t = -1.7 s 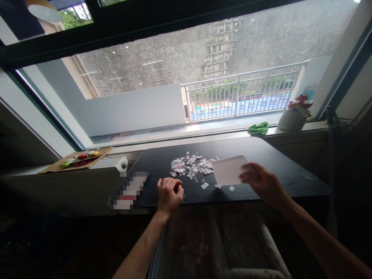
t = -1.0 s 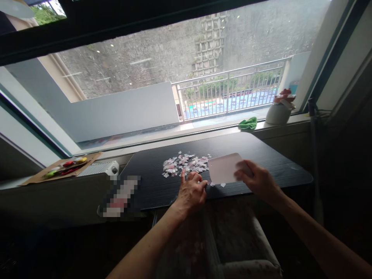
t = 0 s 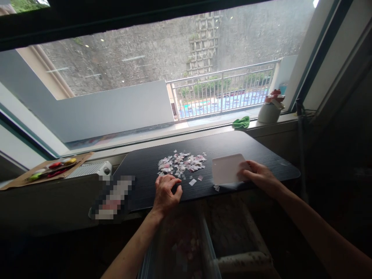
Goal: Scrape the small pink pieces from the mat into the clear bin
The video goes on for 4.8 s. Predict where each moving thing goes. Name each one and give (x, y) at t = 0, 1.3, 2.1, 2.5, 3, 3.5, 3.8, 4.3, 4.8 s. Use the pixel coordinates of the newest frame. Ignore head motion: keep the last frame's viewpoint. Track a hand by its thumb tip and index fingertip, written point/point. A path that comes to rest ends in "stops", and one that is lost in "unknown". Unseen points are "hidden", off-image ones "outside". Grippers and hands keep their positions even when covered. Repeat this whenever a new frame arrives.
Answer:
pale pink plastic scraper: (229, 170) (213, 172) (224, 173) (225, 170) (208, 166) (211, 174) (208, 173) (205, 169) (199, 164)
pile of small pink pieces: (182, 164) (182, 164) (182, 164) (182, 164) (182, 164) (182, 164) (182, 164) (182, 164) (174, 165)
left hand: (178, 186)/(181, 184) (179, 187)/(181, 184) (202, 202)/(207, 195) (188, 193)/(194, 188) (162, 186)/(164, 184) stops
right hand: (239, 171)/(237, 166) (225, 172)/(222, 168) (233, 172)/(231, 168) (235, 170)/(233, 165) (213, 174)/(215, 170) (219, 177)/(219, 173) (215, 175)/(214, 171) (211, 172)/(211, 166) (205, 168)/(206, 164)

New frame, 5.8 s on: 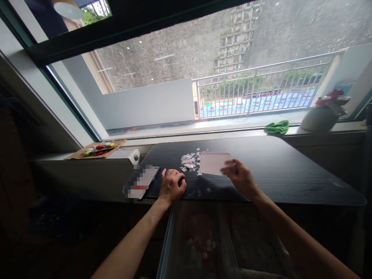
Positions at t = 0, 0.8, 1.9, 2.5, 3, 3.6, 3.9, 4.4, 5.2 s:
pale pink plastic scraper: (216, 164) (236, 180) (230, 189) (228, 188) (227, 188) (227, 190) (226, 190) (228, 183) (222, 180)
pile of small pink pieces: (192, 162) (205, 160) stops
left hand: (183, 180)/(185, 179) (184, 185)/(186, 184) (193, 209)/(199, 202) (189, 209)/(197, 201) (191, 209)/(198, 201) (189, 209)/(198, 200) (189, 207)/(197, 200) (186, 203)/(193, 198) (186, 204)/(192, 202)
right hand: (225, 170)/(225, 165) (245, 181)/(244, 176) (239, 188)/(240, 185) (240, 191)/(241, 186) (238, 195)/(238, 189) (238, 194)/(239, 190) (236, 194)/(237, 191) (238, 187)/(238, 183) (229, 184)/(230, 180)

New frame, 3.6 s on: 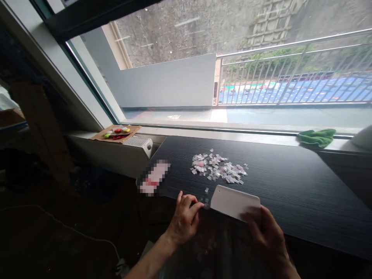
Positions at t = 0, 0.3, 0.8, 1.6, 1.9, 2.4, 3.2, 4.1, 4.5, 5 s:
pale pink plastic scraper: (235, 204) (235, 203) (238, 197) (232, 191) (231, 188) (229, 187) (229, 195) (247, 182) (238, 180) (238, 171)
left hand: (194, 212)/(204, 206) (194, 211)/(203, 206) (192, 207)/(199, 204) (192, 209)/(198, 208) (192, 209)/(198, 207) (192, 209)/(198, 206) (192, 209)/(198, 206) (188, 205)/(193, 202) stops
right hand: (247, 213)/(249, 207) (245, 212)/(246, 206) (249, 205)/(249, 198) (240, 199)/(241, 193) (240, 194)/(240, 188) (237, 194)/(237, 189) (238, 201)/(237, 195) (254, 191)/(257, 187) (244, 186)/(247, 182) (244, 180)/(247, 176)

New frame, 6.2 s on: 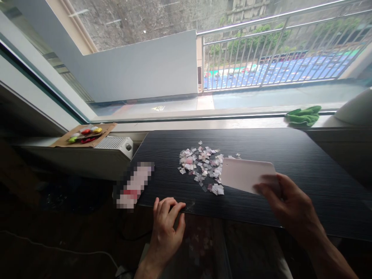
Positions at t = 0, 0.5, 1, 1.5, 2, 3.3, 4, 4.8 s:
pale pink plastic scraper: (249, 176) (247, 175) (240, 176) (234, 185) (221, 188) (226, 172) (227, 173) (226, 186)
pile of small pink pieces: (206, 165) (206, 165) (203, 163) (205, 161) (205, 161) (200, 160) (200, 161) (205, 162)
left hand: (179, 213)/(185, 205) (178, 213)/(184, 206) (178, 213)/(185, 206) (178, 213)/(185, 205) (182, 214)/(188, 207) (189, 193)/(193, 189) stops
right hand: (257, 184)/(257, 177) (257, 183)/(258, 177) (248, 184)/(248, 179) (245, 189)/(244, 184) (232, 192)/(231, 187) (234, 183)/(235, 177) (235, 181)/(236, 176) (238, 190)/(237, 185)

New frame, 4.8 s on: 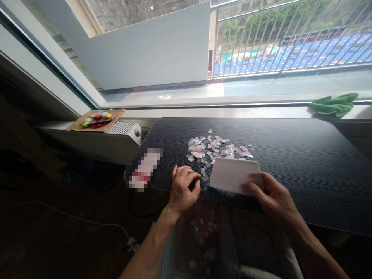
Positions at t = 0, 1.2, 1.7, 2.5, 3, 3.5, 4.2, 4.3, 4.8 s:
pale pink plastic scraper: (235, 176) (223, 186) (223, 180) (232, 167) (230, 161) (226, 166) (231, 185) (231, 186) (226, 183)
pile of small pink pieces: (217, 149) (217, 149) (217, 149) (217, 149) (209, 148) (213, 149) (216, 152) stops
left hand: (196, 181)/(200, 178) (187, 200)/(195, 196) stops
right hand: (249, 181)/(247, 176) (235, 191)/(234, 187) (233, 187)/(233, 184) (240, 175)/(242, 171) (238, 169)/(241, 166) (234, 174)/(235, 171) (242, 194)/(241, 187) (242, 192)/(240, 186) (236, 190)/(235, 186)

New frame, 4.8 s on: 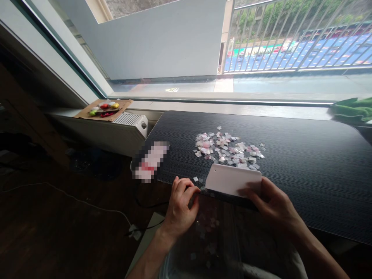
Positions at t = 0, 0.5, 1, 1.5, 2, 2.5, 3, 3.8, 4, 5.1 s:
pale pink plastic scraper: (234, 181) (241, 185) (232, 184) (234, 189) (226, 171) (222, 174) (232, 184) (245, 162) (247, 162) (231, 155)
left hand: (193, 195)/(200, 192) (193, 195)/(200, 192) (193, 195)/(200, 192) (195, 195)/(200, 192) (194, 196)/(200, 191) (189, 193)/(194, 189) (185, 192)/(191, 190) (193, 190)/(198, 187) stops
right hand: (244, 190)/(243, 185) (253, 196)/(250, 190) (245, 192)/(243, 188) (247, 194)/(245, 191) (235, 179)/(236, 175) (235, 180)/(232, 177) (246, 190)/(244, 187) (254, 173)/(256, 169) (254, 174)/(256, 170) (241, 166)/(242, 162)

